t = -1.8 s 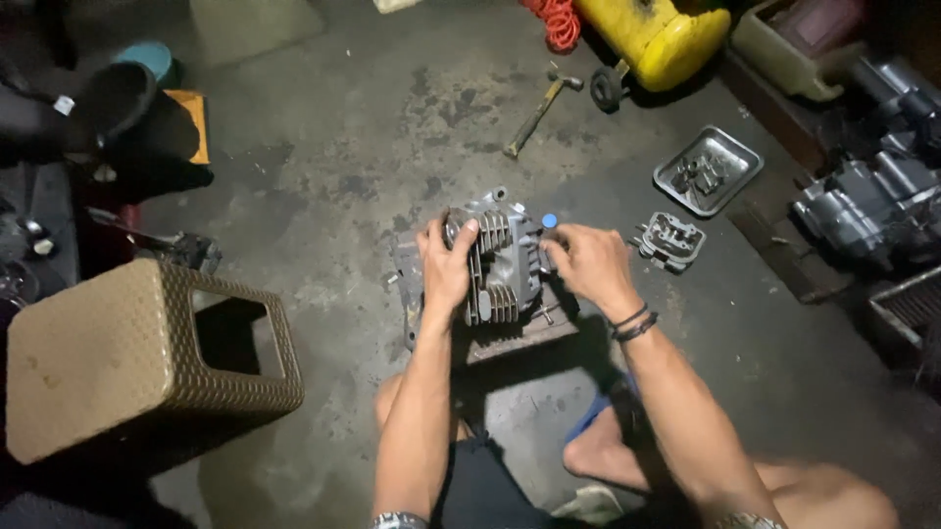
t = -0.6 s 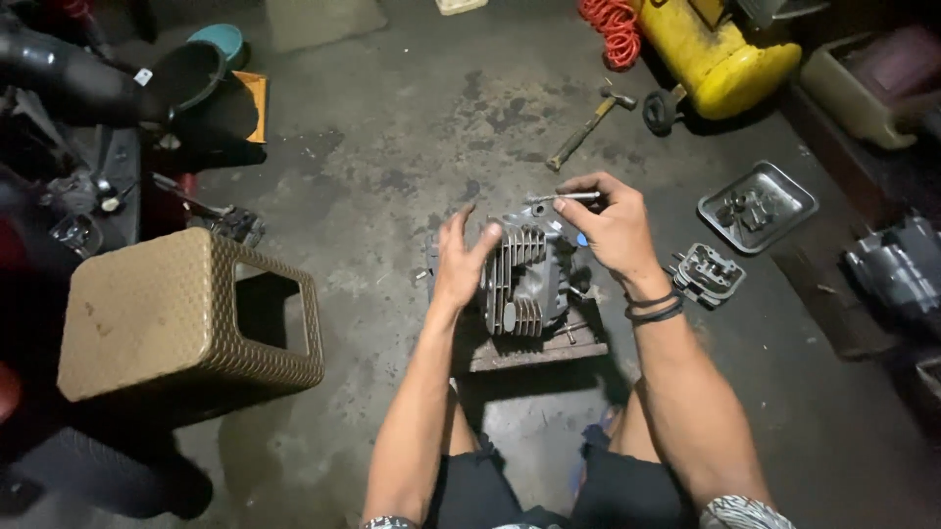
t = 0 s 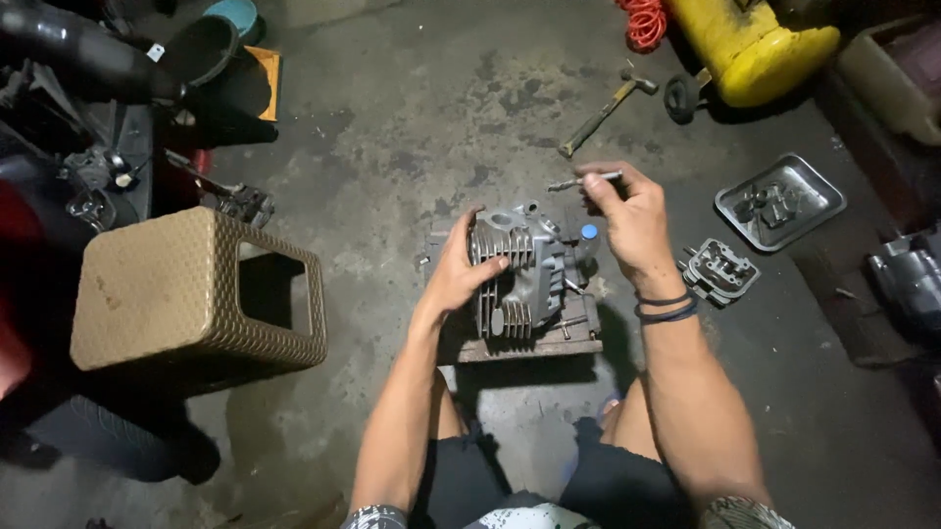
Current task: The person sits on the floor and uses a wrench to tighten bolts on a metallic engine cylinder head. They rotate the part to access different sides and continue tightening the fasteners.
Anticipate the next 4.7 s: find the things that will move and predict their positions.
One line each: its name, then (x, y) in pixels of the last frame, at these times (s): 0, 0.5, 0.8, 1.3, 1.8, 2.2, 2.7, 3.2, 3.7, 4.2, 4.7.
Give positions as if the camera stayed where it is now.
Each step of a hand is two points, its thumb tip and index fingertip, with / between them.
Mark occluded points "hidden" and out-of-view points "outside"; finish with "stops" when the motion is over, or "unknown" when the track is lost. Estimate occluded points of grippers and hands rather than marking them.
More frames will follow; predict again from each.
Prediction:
slim steel rod tool: (584, 182) (570, 192) (571, 208) (505, 286) (503, 301) (495, 279) (502, 275) hidden hidden hidden hidden
left hand: (509, 264)/(482, 208) (505, 293)/(471, 226) (502, 303)/(466, 233) (506, 303)/(469, 232) (511, 310)/(475, 237) (509, 295)/(472, 227) (519, 287)/(478, 222) (519, 285)/(475, 221) (518, 288)/(476, 226) (517, 288)/(474, 226) (526, 290)/(480, 226)
right hand: (588, 179)/(581, 172) (580, 202)/(578, 186) (576, 219)/(578, 203) (513, 295)/(516, 289) (522, 316)/(522, 307) (519, 288)/(526, 285) (525, 281)/(537, 295) (520, 275)/(543, 287) (521, 272)/(544, 285) (521, 276)/(543, 283) (532, 278)/(554, 285)

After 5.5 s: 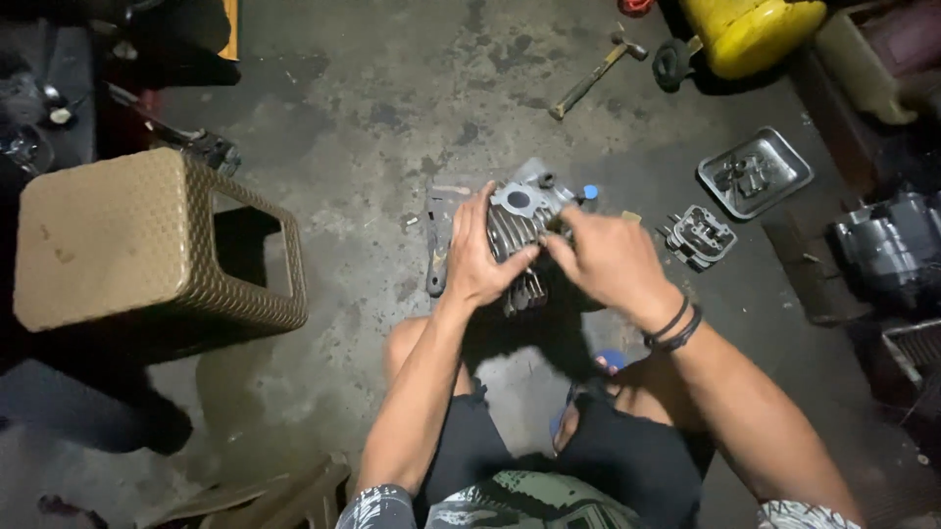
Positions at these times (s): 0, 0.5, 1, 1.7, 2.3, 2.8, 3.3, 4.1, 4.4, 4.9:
finned metal cylinder head: (526, 232) (571, 256) (556, 248) (533, 223) (526, 208) (531, 204) stops
slim steel rod tool: hidden (592, 264) (592, 264) (592, 264) (592, 264) (578, 257) (564, 242) stops
left hand: (537, 254)/(492, 185) (564, 245)/(530, 190) (557, 265)/(513, 185) (528, 261)/(476, 182) (532, 255)/(481, 183) (546, 257)/(492, 179) (548, 248)/(504, 181) stops
right hand: (555, 241)/(571, 229) (619, 228)/(626, 208) (598, 232)/(596, 200) (555, 231)/(562, 176) (555, 213)/(563, 161) (569, 273)/(577, 233) (559, 244)/(571, 247) (562, 250)/(576, 251) (564, 245)/(577, 250) (565, 257)/(583, 259)

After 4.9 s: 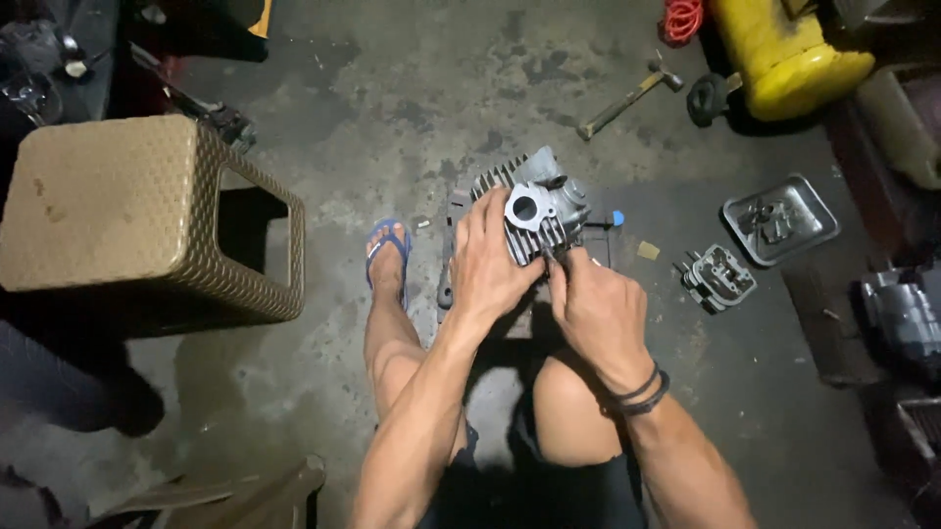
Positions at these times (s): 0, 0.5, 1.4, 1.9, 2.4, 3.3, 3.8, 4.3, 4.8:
right hand: (555, 270)/(573, 275) (556, 260)/(575, 263) (567, 250)/(575, 251) (562, 252)/(575, 255) (562, 255)/(578, 265) (572, 240)/(578, 251) (567, 207)/(569, 213) (568, 232)/(582, 234) (559, 217)/(561, 216)

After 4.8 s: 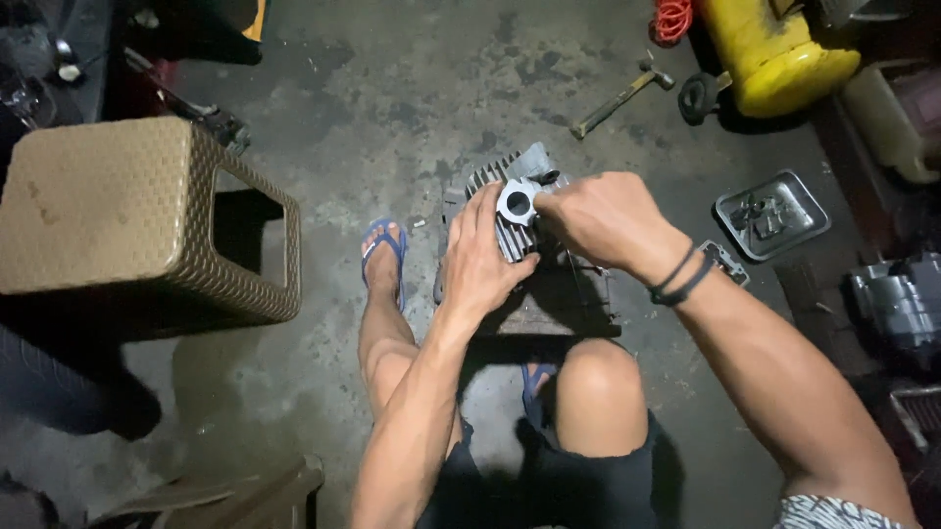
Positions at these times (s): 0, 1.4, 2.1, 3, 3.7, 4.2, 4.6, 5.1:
slim steel rod tool: hidden (578, 220) hidden (536, 238) (542, 242) (547, 246) (540, 256) (539, 256)
right hand: (553, 213)/(554, 212) (592, 227)/(610, 230) (575, 221)/(568, 227) (537, 240)/(542, 238) (541, 252)/(550, 255) (544, 248)/(558, 237) (545, 263)/(559, 276) (550, 268)/(562, 272)

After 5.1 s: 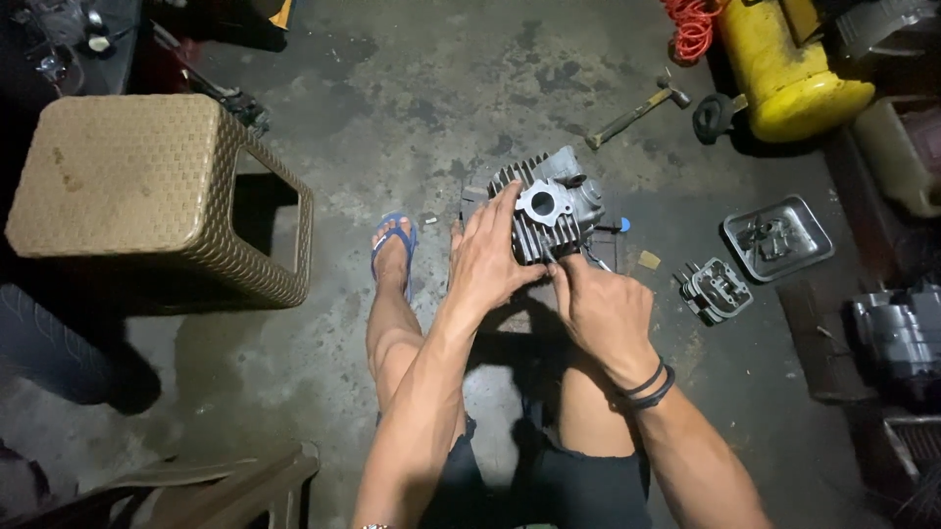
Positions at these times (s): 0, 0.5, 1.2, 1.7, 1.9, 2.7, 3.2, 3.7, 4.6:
slim steel rod tool: (551, 259) (554, 254) (553, 257) (551, 256) (547, 253) (549, 262) (554, 266) (607, 254) (558, 307)
left hand: (542, 272)/(515, 182) (541, 271)/(513, 183) (528, 255)/(515, 185) (542, 247)/(518, 185) (538, 244)/(514, 187) (534, 243)/(512, 189) (530, 240)/(515, 188) (484, 213)/(464, 195) (498, 217)/(481, 196)
right hand: (561, 270)/(573, 276) (562, 258)/(562, 261) (555, 265)/(567, 271) (552, 268)/(562, 273) (548, 271)/(557, 271) (545, 274)/(558, 274) (552, 277)/(562, 274) (594, 259)/(606, 244) (569, 306)/(569, 292)

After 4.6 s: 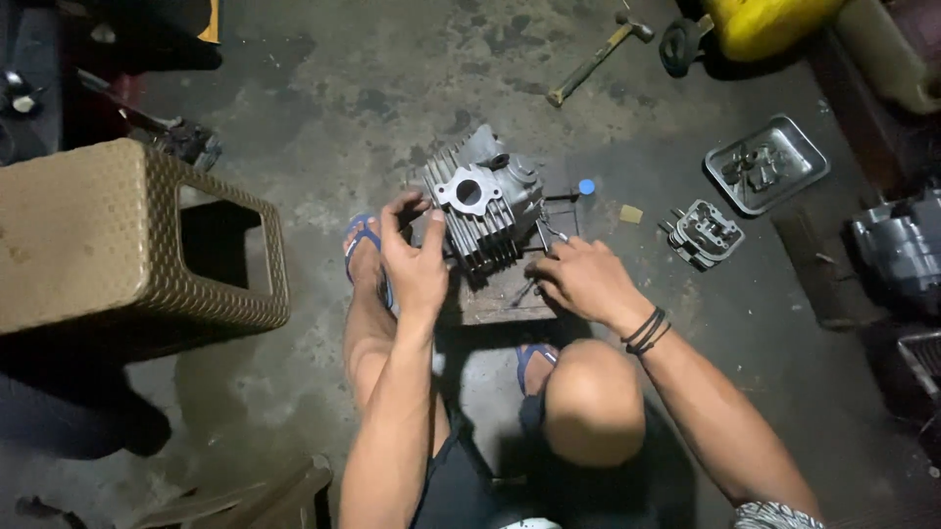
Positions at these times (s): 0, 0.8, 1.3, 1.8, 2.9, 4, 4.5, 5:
left hand: (442, 213)/(420, 195) (435, 219)/(415, 204) (480, 249)/(435, 183) (488, 250)/(449, 184) stops
right hand: (543, 284)/(542, 270) (587, 249)/(596, 244) (514, 211)/(504, 199) (502, 214)/(492, 207) (511, 226)/(507, 215) (505, 216)/(497, 207) (511, 220)/(503, 208) (507, 217)/(508, 216)

